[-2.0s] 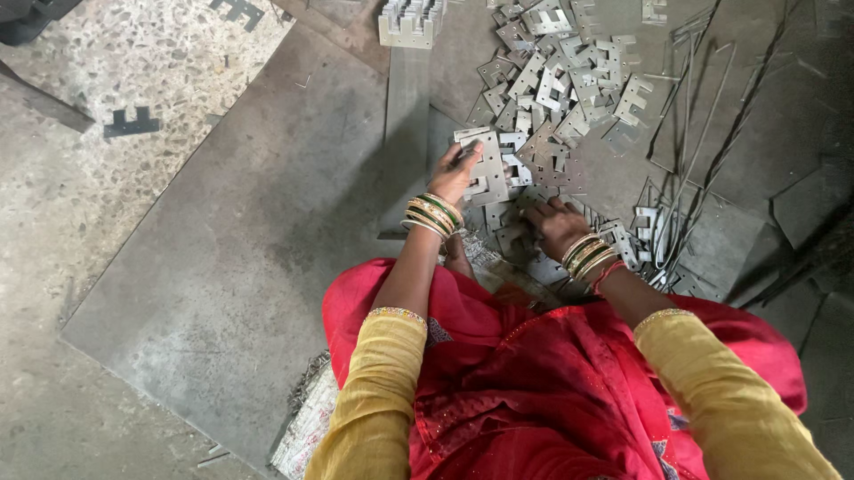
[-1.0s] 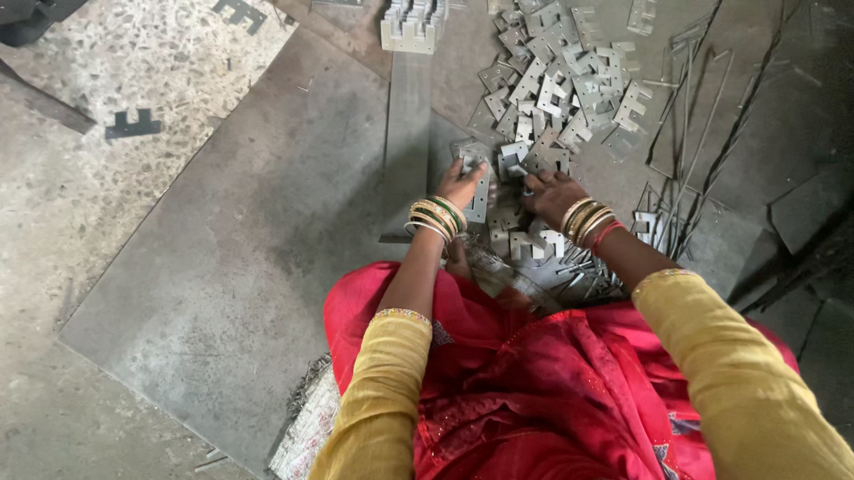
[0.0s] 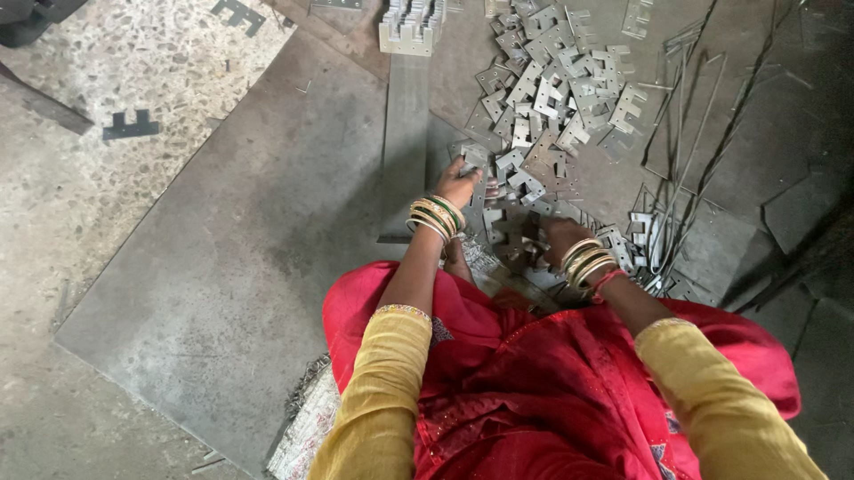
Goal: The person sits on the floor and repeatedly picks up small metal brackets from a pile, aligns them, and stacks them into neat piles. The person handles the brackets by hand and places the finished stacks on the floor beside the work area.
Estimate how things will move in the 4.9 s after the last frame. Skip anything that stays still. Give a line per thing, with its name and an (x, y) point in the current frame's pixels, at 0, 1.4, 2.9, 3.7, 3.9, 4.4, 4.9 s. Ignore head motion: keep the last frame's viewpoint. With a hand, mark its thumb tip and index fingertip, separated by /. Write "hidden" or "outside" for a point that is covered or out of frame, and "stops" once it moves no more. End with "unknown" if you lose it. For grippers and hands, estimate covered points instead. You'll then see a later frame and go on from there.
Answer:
stack of E-shaped metal brackets: (472, 177) (488, 193) (471, 184) stops
left hand: (480, 170)/(466, 159) (481, 152)/(491, 166) (471, 152)/(476, 154) (444, 138)/(486, 159) (448, 140)/(482, 158) (438, 141)/(487, 157) (446, 141)/(489, 164)
right hand: (548, 256)/(543, 228) (542, 173)/(543, 162) (518, 213)/(533, 182) (550, 185)/(540, 160) (553, 176)/(552, 177) (553, 220)/(546, 187) (535, 183)/(531, 162)

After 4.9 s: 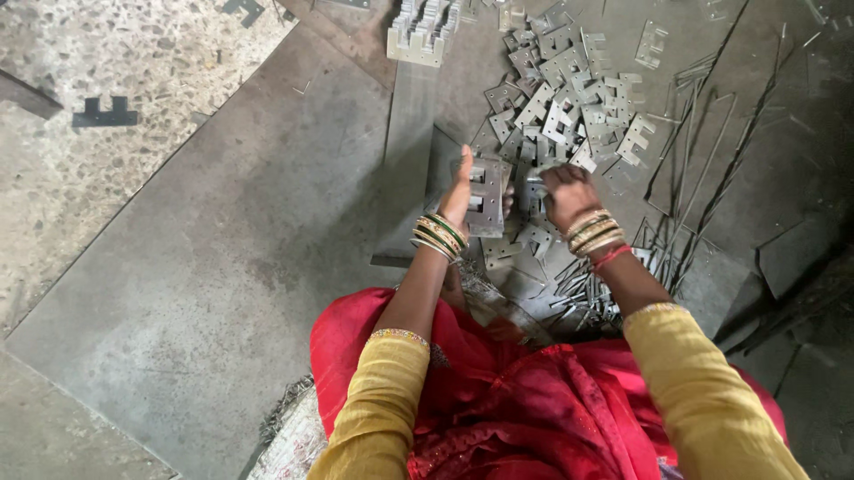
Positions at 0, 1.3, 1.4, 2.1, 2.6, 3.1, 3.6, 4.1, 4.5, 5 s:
stack of E-shaped metal brackets: (486, 195) (471, 184) (470, 185) (446, 166) (448, 167) (453, 172) (461, 167) (453, 167) (473, 168) (466, 172)
beige-grey E-shaped metal bracket: hidden hidden hidden hidden (490, 196) (509, 159) (467, 165) hidden hidden hidden
left hand: (463, 147)/(504, 174) (456, 139)/(473, 148) (448, 139)/(478, 151) (397, 131)/(448, 134) (397, 135)/(450, 137) (413, 137)/(454, 143) (436, 132)/(458, 138) (442, 133)/(449, 135) (482, 151)/(475, 141) (473, 147)/(473, 145)
right hand: (544, 195)/(541, 173) (544, 197)/(541, 198) (523, 186)/(510, 169) (478, 203)/(490, 198) (491, 194)/(498, 184) (535, 143)/(534, 123) (496, 199)/(506, 184) (538, 162)/(541, 148) (502, 226)/(529, 215) (537, 215)/(548, 208)

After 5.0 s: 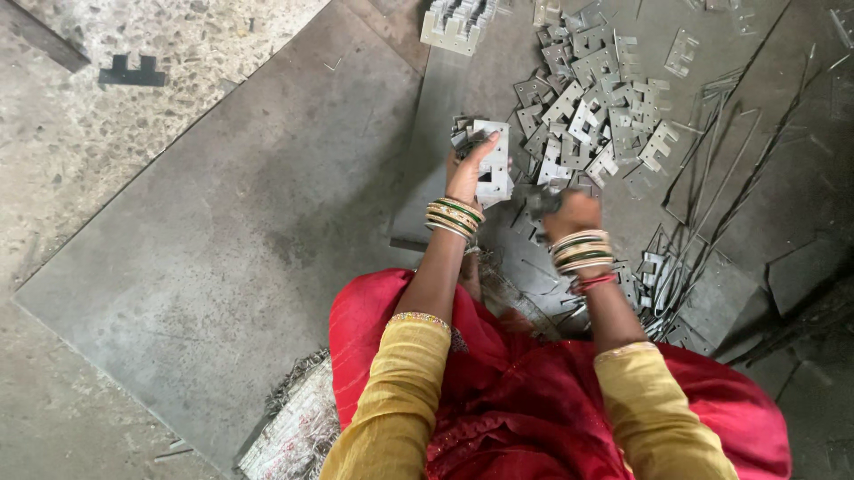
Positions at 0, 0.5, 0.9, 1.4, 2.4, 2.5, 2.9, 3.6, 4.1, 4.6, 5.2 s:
stack of E-shaped metal brackets: (487, 161) (487, 158) (485, 157) (492, 166) (500, 175) (497, 176) (498, 175) (496, 169) (493, 172) (492, 168) (501, 169)
left hand: (497, 137)/(496, 136) (474, 117)/(496, 132) (472, 116)/(495, 130) (468, 122)/(507, 142) (489, 127)/(519, 150) (479, 125)/(516, 151) (487, 127)/(514, 147) (502, 153)/(502, 145) (494, 139)/(498, 135) (488, 132)/(502, 143) (505, 136)/(513, 141)
right hand: (548, 213)/(560, 207) (512, 201)/(520, 192) (475, 212)/(482, 211) (553, 185)/(560, 157) (540, 182)/(563, 180) (539, 189)/(559, 184) (572, 171)/(583, 154) (555, 209)/(560, 196) (556, 173)/(568, 159) (545, 190)/(554, 180) (545, 246)/(548, 218)

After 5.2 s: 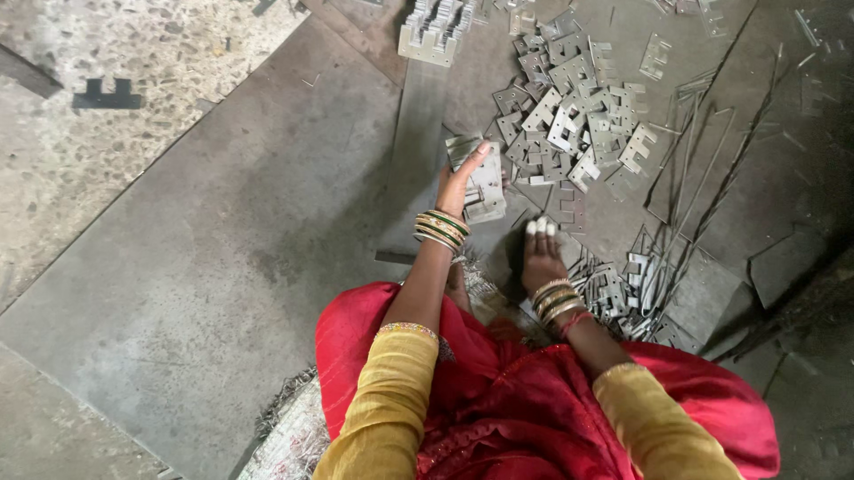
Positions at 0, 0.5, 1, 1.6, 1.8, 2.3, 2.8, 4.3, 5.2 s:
stack of E-shaped metal brackets: (480, 179) (473, 179) (474, 174) (470, 174) (472, 177) (479, 174) (486, 178) (509, 194) (501, 185)
left hand: (483, 147)/(490, 151) (464, 139)/(485, 154) (466, 141)/(487, 149) (449, 138)/(476, 148) (443, 137)/(479, 153) (454, 134)/(487, 147) (484, 149)/(494, 153) (515, 166)/(519, 170) (510, 168)/(507, 167)
right hand: (530, 251)/(531, 223) (538, 254)/(543, 229) (529, 182)/(533, 160) (586, 292)/(582, 276) (520, 302)/(521, 280) (571, 262)/(566, 247) (526, 236)/(525, 219) (570, 197)/(580, 193) (594, 146)/(601, 140)

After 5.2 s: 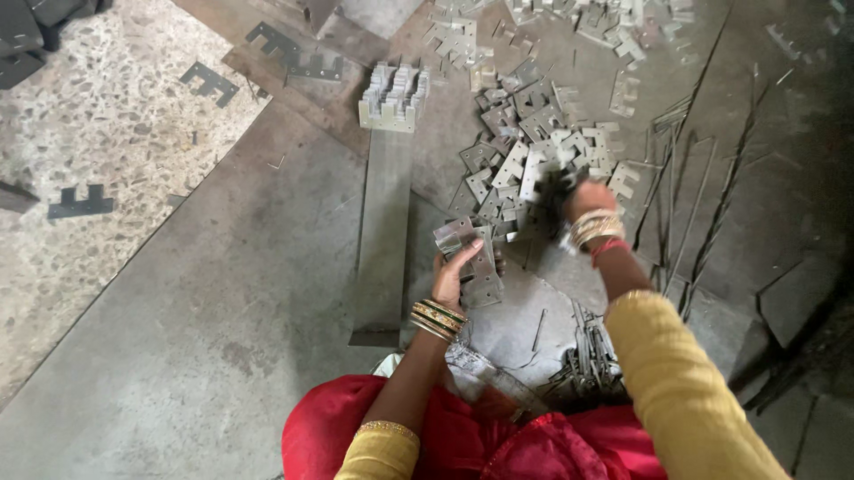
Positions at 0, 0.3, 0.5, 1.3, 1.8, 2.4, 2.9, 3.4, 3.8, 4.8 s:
shiny E-shaped metal bracket: hidden (543, 303) (543, 303) (543, 303) (551, 289) (499, 271) (477, 279) hidden hidden hidden
shiny E-shaped metal bracket: hidden hidden hidden hidden (534, 265) (534, 265) (534, 265) (537, 261) (471, 270) hidden
left hand: (477, 245)/(477, 240) (482, 245)/(480, 238) (481, 245)/(479, 236) (473, 241)/(471, 230) (466, 235)/(479, 237) (478, 241)/(483, 231) (477, 241)/(492, 241) (464, 236)/(483, 236) (449, 230)/(484, 238) (470, 243)/(476, 235)
right hand: (574, 198)/(581, 190) (563, 227)/(569, 214) (566, 220)/(554, 208) (527, 247)/(519, 232) (545, 300)/(565, 289) (528, 262)/(523, 247) (543, 254)/(534, 235) (560, 256)/(571, 243) (538, 259)/(551, 231) (593, 238)/(596, 224)

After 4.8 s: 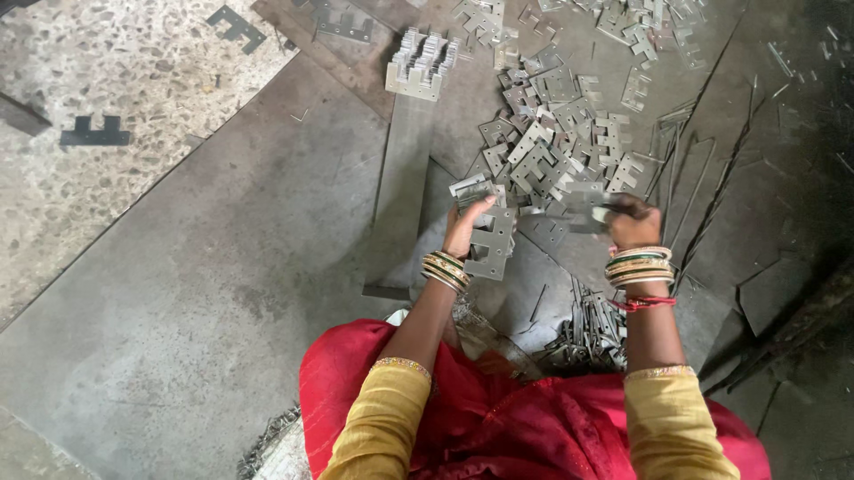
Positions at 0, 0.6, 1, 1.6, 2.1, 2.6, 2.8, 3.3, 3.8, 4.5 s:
stack of E-shaped metal brackets: (488, 229) (494, 224) (490, 226) (489, 225) (492, 224) (470, 194) (444, 179) (433, 235) (401, 227) (401, 228)
left hand: (490, 199)/(494, 193) (495, 203)/(493, 192) (496, 200)/(492, 191) (490, 194)/(490, 190) (490, 193)/(492, 187) (491, 178)/(472, 153) (448, 212)/(430, 153) (417, 262)/(429, 213) (370, 191)/(389, 186) (362, 186)/(382, 177)
right hand: (602, 210)/(605, 197) (562, 212)/(592, 208) (551, 255)/(579, 238) (543, 266)/(573, 251) (551, 212)/(557, 198) (528, 288)/(535, 264) (521, 285)/(530, 266) (430, 257)/(443, 202) (410, 255)/(419, 191) (402, 252)/(419, 189)

